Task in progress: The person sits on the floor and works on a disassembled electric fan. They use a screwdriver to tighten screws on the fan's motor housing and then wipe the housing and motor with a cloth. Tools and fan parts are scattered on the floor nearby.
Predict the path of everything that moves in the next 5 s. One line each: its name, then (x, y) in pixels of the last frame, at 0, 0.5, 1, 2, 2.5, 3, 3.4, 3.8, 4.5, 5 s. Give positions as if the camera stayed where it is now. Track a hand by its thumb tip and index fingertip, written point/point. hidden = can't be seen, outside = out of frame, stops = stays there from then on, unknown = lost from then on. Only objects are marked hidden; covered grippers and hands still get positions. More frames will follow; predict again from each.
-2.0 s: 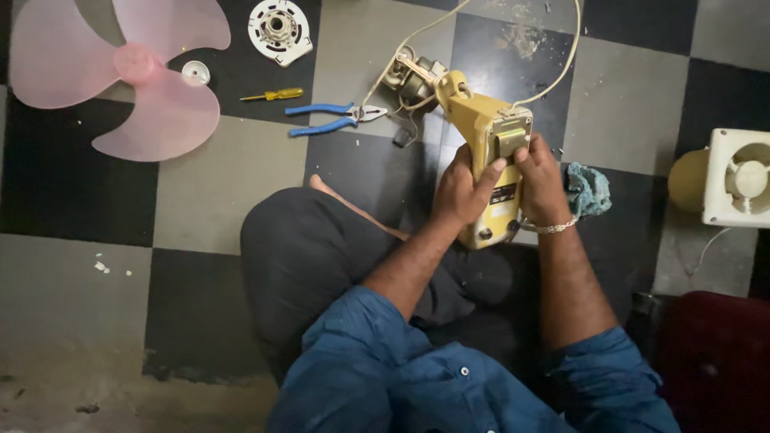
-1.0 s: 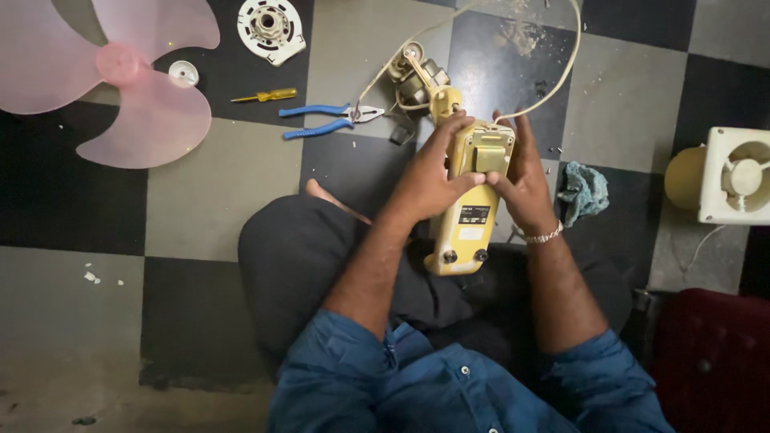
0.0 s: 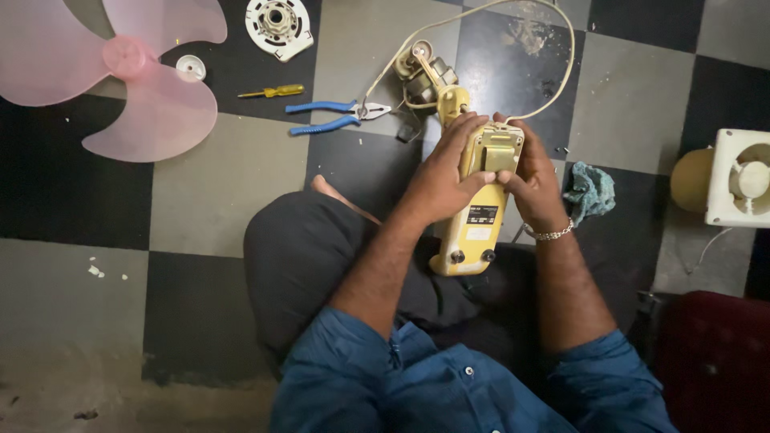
metal mounting bracket plate: (499, 155) (500, 155) (498, 155) (493, 182) (493, 193) (493, 192) (504, 181) (503, 173) (486, 151) (485, 148)
left hand: (490, 176)/(481, 116) (490, 168)/(483, 115) (475, 147)/(481, 117) (493, 147)/(473, 117) (499, 128)/(491, 119) (490, 114)/(484, 125) (501, 123)/(495, 115) (489, 121)/(484, 114) (457, 110)/(476, 109) (461, 111)/(481, 110)
right hand: (499, 173)/(512, 120) (526, 164)/(513, 117) (542, 147)/(540, 128) (486, 198)/(500, 163) (489, 207)/(502, 175) (488, 208)/(503, 173) (495, 199)/(516, 164) (497, 187)/(518, 159) (480, 169)/(497, 141) (478, 168)/(496, 134)

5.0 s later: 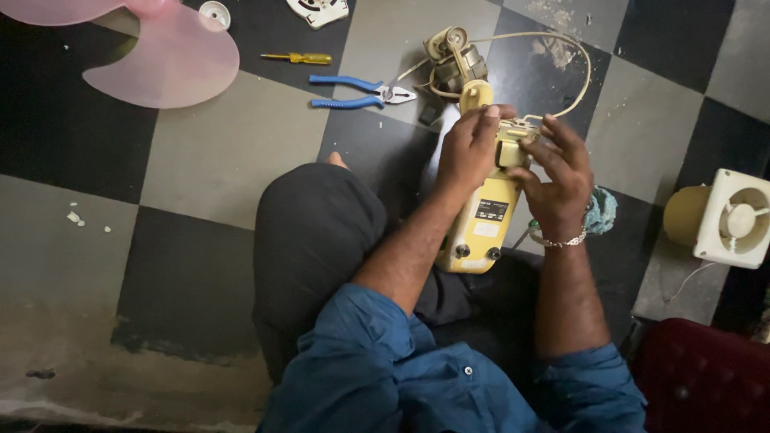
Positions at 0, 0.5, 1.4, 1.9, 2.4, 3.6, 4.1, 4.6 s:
yellow fan body with motor and cord: (491, 180) (494, 182) (495, 171) (495, 168) (494, 171) (496, 173) (496, 177) (504, 163)
metal mounting bracket plate: (510, 152) (515, 150) (510, 142) (512, 141) (511, 142) (497, 194) (498, 201) (495, 211)
left hand: (494, 111)/(510, 113) (508, 143)/(503, 107) (494, 159)/(480, 137) (495, 159)/(481, 134) (494, 161)/(482, 139) (523, 116)/(489, 93) (515, 125)/(501, 120) (515, 121)/(513, 115)
right hand: (499, 170)/(524, 139) (508, 168)/(537, 136) (525, 163)/(510, 145) (518, 160)/(546, 119) (507, 156)/(523, 132) (559, 141)/(549, 127) (526, 121)/(509, 113) (558, 121)/(529, 115)

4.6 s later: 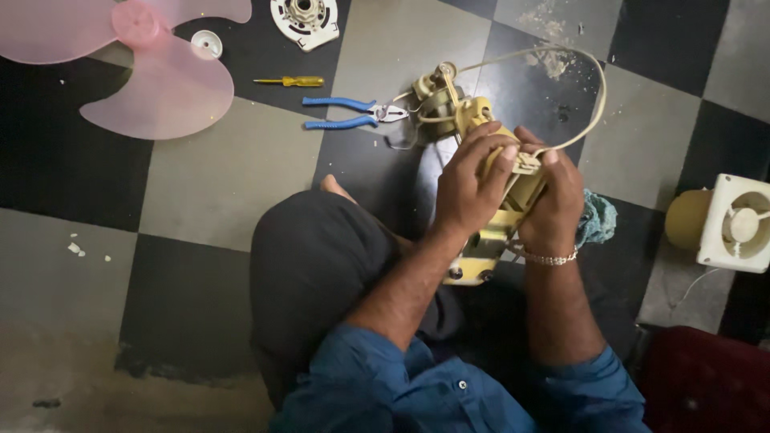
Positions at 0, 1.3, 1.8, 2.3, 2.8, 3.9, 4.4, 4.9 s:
yellow fan body with motor and cord: (499, 192) (510, 191) (512, 203) (506, 197) (502, 199) (498, 193) (495, 191) (494, 187)
left hand: (510, 152)/(508, 142) (510, 138)/(504, 131) (512, 165)/(476, 143) (496, 159)/(466, 141) (499, 164)/(473, 141) (490, 164)/(480, 135) (486, 160)/(477, 135) (487, 149)/(480, 126)
right hand: (554, 152)/(524, 143) (579, 195)/(580, 171) (572, 225)/(571, 185) (567, 236)/(551, 213) (563, 249)/(563, 223) (550, 261)/(550, 235) (531, 245)/(540, 205) (536, 240)/(527, 213)

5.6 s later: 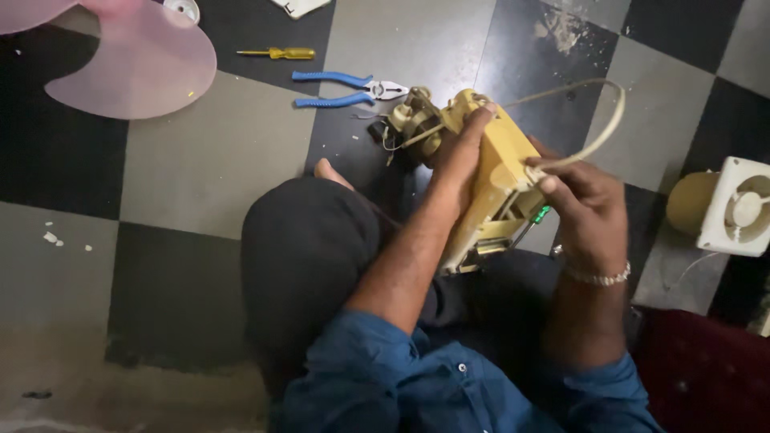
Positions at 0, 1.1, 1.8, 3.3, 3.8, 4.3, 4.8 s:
yellow fan body with motor and cord: (496, 178) (495, 195) (486, 186) (495, 187) (492, 187) (487, 189) (484, 187)
metal mounting bracket plate: (491, 248) (487, 251) (481, 247) (486, 244) (491, 220) (517, 189) (511, 184)
left hand: (486, 110)/(488, 112) (525, 174)/(522, 155) (522, 172)/(515, 161) (543, 158)/(538, 152) (539, 157)/(522, 158) stops
right hand: (543, 180)/(534, 163) (612, 142)/(600, 132) (548, 174)/(532, 163) (472, 263)/(490, 241) (492, 226)/(503, 213) (507, 203)/(521, 193) (514, 194)/(518, 187)

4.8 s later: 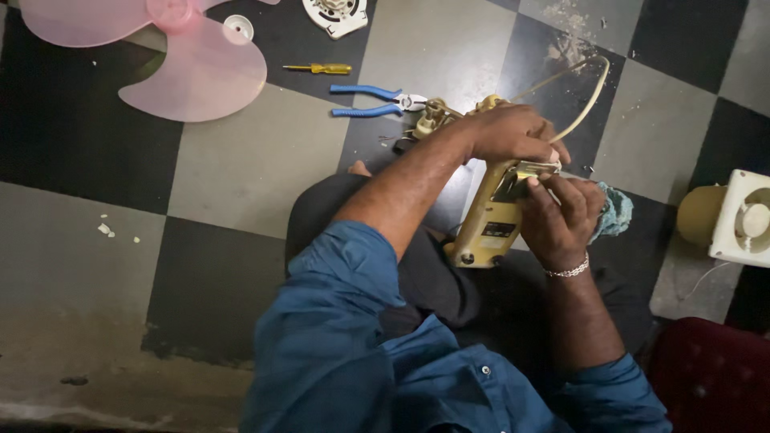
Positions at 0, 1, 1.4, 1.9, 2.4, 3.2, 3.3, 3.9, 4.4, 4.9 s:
metal mounting bracket plate: (526, 180) (529, 175) (523, 179) (517, 173) (518, 164) (515, 166) (516, 168) (525, 169) stops
small screw: hidden hidden hidden hidden hidden hidden hidden (593, 151) (548, 166) (547, 163)
left hand: (550, 159)/(530, 160) (567, 143)/(550, 160) (563, 139)/(526, 149) (524, 185)/(489, 121) (518, 180)/(516, 132) (514, 179)/(510, 138) (514, 180)/(510, 138) (525, 179)/(520, 137) stops
right hand: (529, 191)/(532, 182) (534, 179)/(553, 150) (536, 176)/(525, 148) (527, 171)/(513, 141) (534, 170)/(516, 139) (566, 191)/(573, 194) (562, 191)/(571, 190) (598, 159)/(595, 158) (554, 168)/(554, 174) (545, 165)/(556, 169)

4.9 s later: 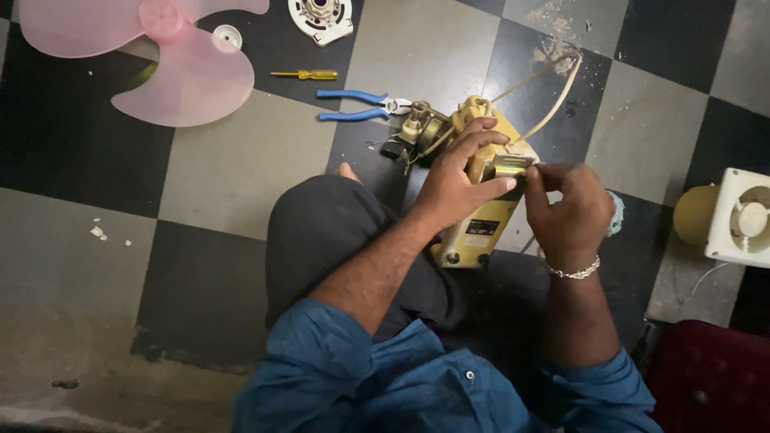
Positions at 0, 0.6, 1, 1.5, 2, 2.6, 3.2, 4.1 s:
right hand: (530, 169)/(540, 173) (531, 171)/(548, 172) (524, 168)/(545, 171) (638, 153)/(637, 155) (572, 172)/(575, 165) (639, 119)/(638, 121) (498, 163)/(505, 156) (492, 171)/(507, 161)

